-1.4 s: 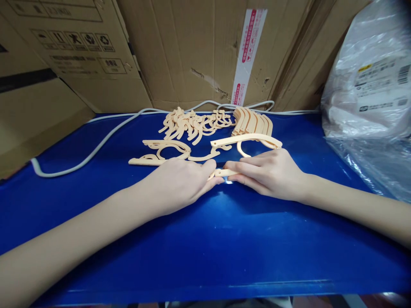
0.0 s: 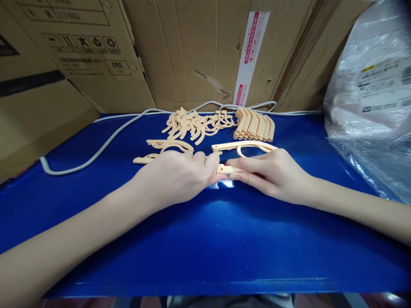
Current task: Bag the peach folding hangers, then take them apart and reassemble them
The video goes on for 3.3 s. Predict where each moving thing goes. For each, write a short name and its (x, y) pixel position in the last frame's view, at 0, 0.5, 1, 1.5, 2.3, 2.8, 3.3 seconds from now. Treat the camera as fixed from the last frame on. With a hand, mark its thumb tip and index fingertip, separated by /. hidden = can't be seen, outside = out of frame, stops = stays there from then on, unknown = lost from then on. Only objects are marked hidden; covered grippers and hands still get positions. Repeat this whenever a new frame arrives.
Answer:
peach hanger arm with curved prong: (246, 144) (247, 142) (247, 142) (246, 142) (237, 124) (232, 143) (237, 134)
peach hanger arm with clip: (235, 170) (236, 171) (235, 172) (235, 171) (241, 155) (238, 183) (224, 197)
peach hanger hook: (213, 155) (214, 154) (213, 155) (213, 155) (212, 155) (212, 155) (218, 146)
left hand: (223, 173)/(198, 169) (219, 173)/(205, 171) (219, 174)/(201, 176) (218, 173)/(202, 177) (218, 163)/(206, 161) (214, 177)/(217, 179) (218, 172)/(217, 173)
right hand: (233, 176)/(223, 173) (235, 176)/(223, 170) (234, 176)/(222, 169) (234, 177)/(222, 170) (253, 136)/(248, 139) (240, 151)/(235, 155) (239, 152)/(234, 154)

